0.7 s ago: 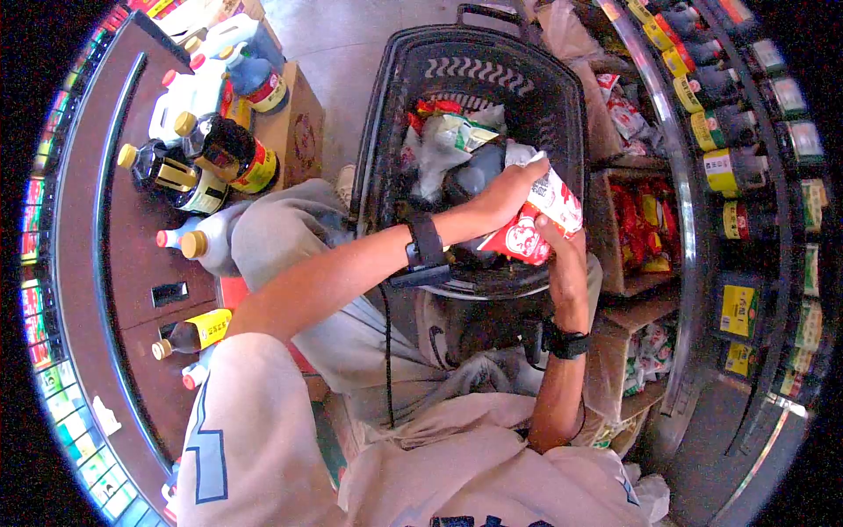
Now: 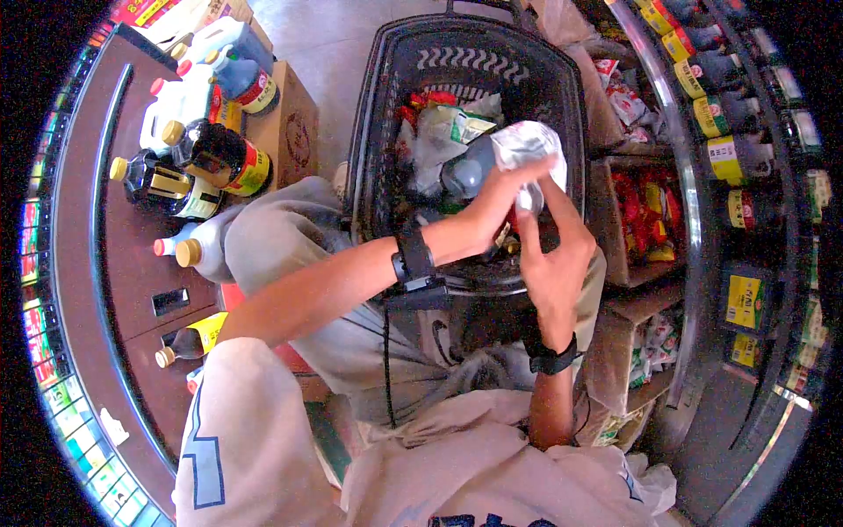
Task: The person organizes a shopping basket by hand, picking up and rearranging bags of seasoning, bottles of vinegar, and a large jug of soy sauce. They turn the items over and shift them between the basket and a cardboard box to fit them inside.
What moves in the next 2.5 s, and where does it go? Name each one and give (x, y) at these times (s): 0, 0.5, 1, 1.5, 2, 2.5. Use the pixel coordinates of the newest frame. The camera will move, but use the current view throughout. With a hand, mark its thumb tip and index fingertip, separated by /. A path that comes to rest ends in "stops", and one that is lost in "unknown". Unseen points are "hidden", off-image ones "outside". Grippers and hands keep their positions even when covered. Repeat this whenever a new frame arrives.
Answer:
red and white seasoning bag: (529, 155) (503, 188) (503, 193) (490, 189) (495, 200) (481, 177)
red seasoning packet: hidden hidden hidden hidden (655, 244) (645, 270)
left hand: (552, 160)/(551, 165) (499, 170)/(496, 172) (497, 164)/(490, 153) (494, 167)/(484, 161) (510, 171)/(500, 163) (572, 250)/(596, 208)
right hand: (534, 210)/(551, 175) (632, 213)/(625, 197) (654, 251)/(657, 242) (666, 235)/(658, 229) (678, 245)/(674, 245) (683, 279)/(675, 289)

